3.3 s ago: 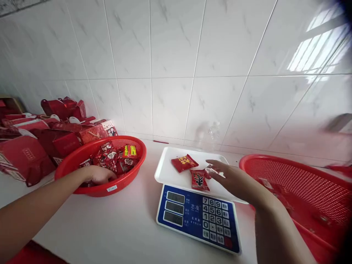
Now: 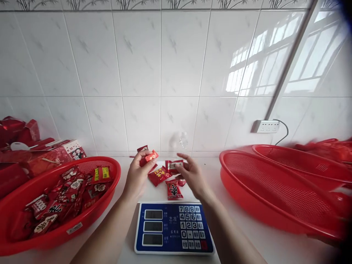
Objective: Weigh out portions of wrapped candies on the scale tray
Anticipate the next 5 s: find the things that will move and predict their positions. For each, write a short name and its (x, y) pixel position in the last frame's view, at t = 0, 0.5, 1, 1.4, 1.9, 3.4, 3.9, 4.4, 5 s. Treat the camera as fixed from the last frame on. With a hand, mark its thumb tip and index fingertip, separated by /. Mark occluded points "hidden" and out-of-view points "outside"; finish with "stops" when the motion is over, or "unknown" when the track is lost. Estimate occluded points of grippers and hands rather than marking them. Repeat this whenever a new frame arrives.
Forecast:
small red candy packet with white patch: (181, 182) (181, 182) (181, 182) (181, 182) (181, 182) (181, 182) (183, 178) (188, 181) (173, 167)
dark red candy packet with pale label: (174, 166) (165, 180) stops
slim orange-red candy: (151, 156) (150, 161) (164, 169) (180, 172) (178, 186) stops
red candy packet with white label: (143, 150) (145, 158) (155, 161) (149, 161) (150, 162) (151, 163) (163, 177) (158, 167) (162, 170)
left hand: (156, 159)/(151, 155) (152, 161)/(149, 158) (167, 170)/(166, 166) (158, 165)/(157, 159) (159, 166)/(158, 160) (156, 162)/(156, 155) (169, 178)/(173, 177) (162, 168)/(160, 156) (169, 173)/(169, 163)
right hand: (175, 163)/(175, 155) (181, 170)/(178, 162) (169, 169)/(168, 163) (184, 172)/(181, 166) (182, 176)/(178, 177) (177, 172)/(174, 165) (182, 180)/(176, 170) (187, 186)/(180, 173) (173, 168)/(170, 163)

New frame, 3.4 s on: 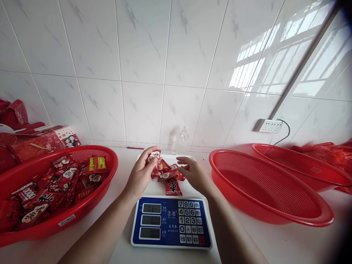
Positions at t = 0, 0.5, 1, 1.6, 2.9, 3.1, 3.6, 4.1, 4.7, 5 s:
small red candy packet with white patch: (180, 176) (185, 174) (189, 176) (180, 163) hidden hidden hidden hidden hidden hidden
red candy packet with white label: (153, 156) (165, 172) (160, 161) (165, 164) hidden hidden hidden hidden hidden hidden
dark red candy packet with floral print: hidden hidden hidden hidden hidden hidden (97, 151) (192, 157) (189, 175) (184, 172)
tiny red and white candy: hidden hidden hidden hidden hidden hidden hidden (161, 156) (156, 160) (155, 162)
left hand: (158, 156)/(159, 148) (171, 173)/(176, 172) (165, 162)/(162, 149) (173, 168)/(173, 158) (76, 204)/(74, 193) (79, 202)/(76, 196) (109, 155)/(101, 153) (167, 157)/(164, 150) (159, 159)/(157, 156) (160, 159)/(159, 158)
right hand: (179, 167)/(176, 159) (183, 175)/(177, 164) (188, 181)/(181, 167) (179, 163)/(175, 158) (173, 170)/(165, 160) (174, 170)/(165, 162) (177, 165)/(173, 156) (197, 162)/(190, 155) (194, 170)/(192, 169) (189, 169)/(188, 172)

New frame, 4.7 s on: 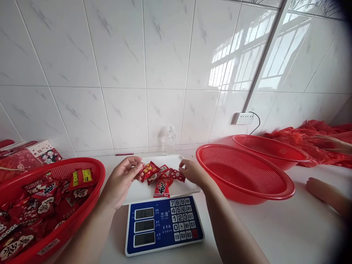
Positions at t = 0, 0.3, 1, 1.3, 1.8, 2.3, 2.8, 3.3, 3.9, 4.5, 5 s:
red candy packet with large black character: (162, 188) (162, 188) (162, 188) (162, 188) (162, 188) (162, 188) (162, 188) (162, 188) (170, 175) (239, 174) (239, 174)
slim orange-red candy: (169, 182) (169, 182) (169, 182) (169, 182) (169, 182) (169, 182) (169, 182) (169, 182) (169, 182) (169, 182) (172, 165)
dark red candy packet with floral print: (177, 175) (171, 172) (173, 168) (173, 168) (173, 168) (173, 168) (173, 168) (171, 167) (168, 165) hidden hidden
tiny red and white candy: (141, 165) (141, 168) (139, 166) (136, 164) (142, 171) (145, 174) (144, 168) (152, 169) (147, 164) (151, 166) (150, 167)
left hand: (144, 164)/(143, 161) (145, 164)/(144, 162) (142, 163)/(139, 155) (140, 162)/(135, 154) (146, 173)/(148, 168) (151, 176)/(153, 170) (151, 171)/(147, 164) (154, 172)/(150, 164) (147, 166)/(150, 164) (149, 169)/(152, 165) (150, 170)/(152, 167)
right hand: (182, 168)/(180, 169) (177, 169)/(177, 171) (154, 171)/(153, 157) (137, 193)/(138, 178) (163, 192)/(155, 182) (172, 171)/(168, 164) (171, 169)/(167, 163) (167, 172)/(163, 172) (169, 169)/(164, 169) (191, 147)/(190, 142) (173, 168)/(171, 165)

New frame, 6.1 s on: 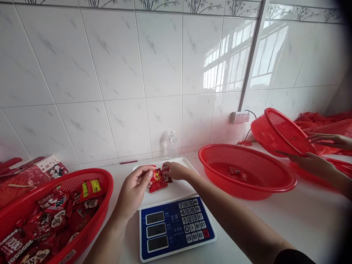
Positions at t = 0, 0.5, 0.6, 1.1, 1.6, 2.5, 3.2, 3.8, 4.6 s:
red candy packet with yellow lettering: (157, 180) (157, 180) (157, 180) (154, 180) (168, 168) (235, 179) stops
dark red candy packet with pale label: (166, 172) (205, 155) (221, 156) (241, 178) (241, 178) hidden hidden hidden hidden
tiny red and white candy: (151, 169) (150, 168) (150, 170) (144, 171) (146, 172) (155, 176) (169, 177) (163, 176) (163, 176)
left hand: (152, 171)/(155, 169) (149, 171)/(151, 167) (149, 172)/(150, 167) (145, 169)/(147, 166) (147, 170)/(149, 168) (158, 179)/(154, 162) (156, 179)/(159, 173) (116, 189)/(118, 192) (65, 230)/(62, 205)
right hand: (165, 174)/(163, 168) (207, 158)/(202, 153) (221, 159)/(215, 152) (154, 180)/(156, 172) (175, 176)/(164, 171) (156, 176)/(154, 176) (172, 177)/(166, 179) (172, 174)/(168, 166) (172, 174)/(168, 167)

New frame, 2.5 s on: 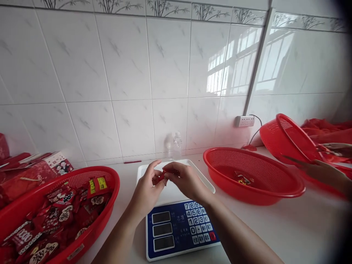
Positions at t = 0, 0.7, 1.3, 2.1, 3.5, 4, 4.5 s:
tiny red and white candy: (163, 175) (174, 178) (169, 176) stops
red candy packet with white oval label: hidden hidden hidden hidden hidden (54, 224) (94, 197)
left hand: (166, 178)/(162, 161) (163, 178)/(166, 173) (124, 186)/(125, 189) (71, 226)/(68, 200) (54, 226)/(64, 218) (48, 241)/(60, 225) unknown
right hand: (165, 175)/(162, 175) (177, 178)/(171, 179) (179, 174)/(174, 167) (179, 175)/(174, 167) (178, 177)/(174, 169) stops

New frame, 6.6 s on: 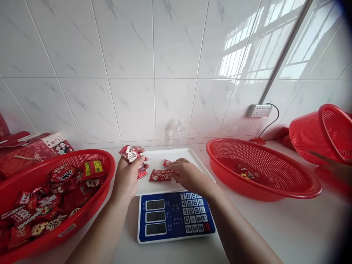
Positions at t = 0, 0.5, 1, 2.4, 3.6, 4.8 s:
red candy packet with white oval label: (130, 154) (146, 161) (168, 161) (178, 169) (181, 171) hidden
small red candy packet with white edge: (141, 172) (150, 173) (158, 174) (153, 158) (177, 157) (159, 158)
left hand: (146, 154)/(141, 151) (160, 164)/(156, 157) (166, 175)/(165, 155) (159, 159)/(154, 150) (151, 167)/(150, 149) (162, 160)/(163, 155)
right hand: (169, 173)/(162, 175) (165, 172)/(163, 177) (165, 165)/(165, 160) (178, 170)/(172, 166) (183, 157)/(179, 152) (164, 164)/(167, 169)

